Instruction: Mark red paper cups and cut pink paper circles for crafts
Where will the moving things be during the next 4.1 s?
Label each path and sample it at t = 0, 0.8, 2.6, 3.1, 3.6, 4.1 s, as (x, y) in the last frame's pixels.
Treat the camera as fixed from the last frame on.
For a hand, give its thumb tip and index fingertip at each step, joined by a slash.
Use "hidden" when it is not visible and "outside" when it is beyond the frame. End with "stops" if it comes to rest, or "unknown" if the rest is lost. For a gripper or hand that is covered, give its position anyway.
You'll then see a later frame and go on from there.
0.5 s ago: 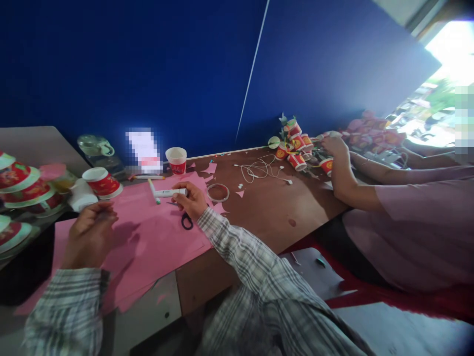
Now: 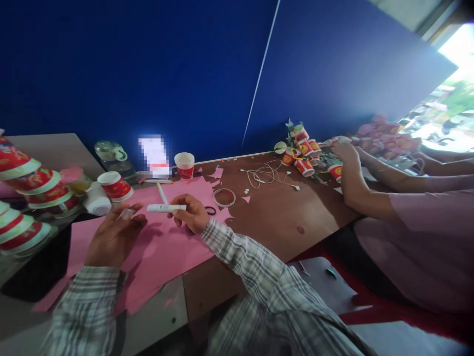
white marker pen: (167, 208) (155, 214) (187, 195) (212, 179) stops
pink paper circle: hidden hidden hidden (157, 218) (163, 220) (161, 226)
right hand: (174, 210)/(173, 203) (168, 220)/(166, 212) (183, 206)/(187, 192) (169, 215)/(171, 205) (174, 211)/(174, 211) (173, 213)/(169, 214)

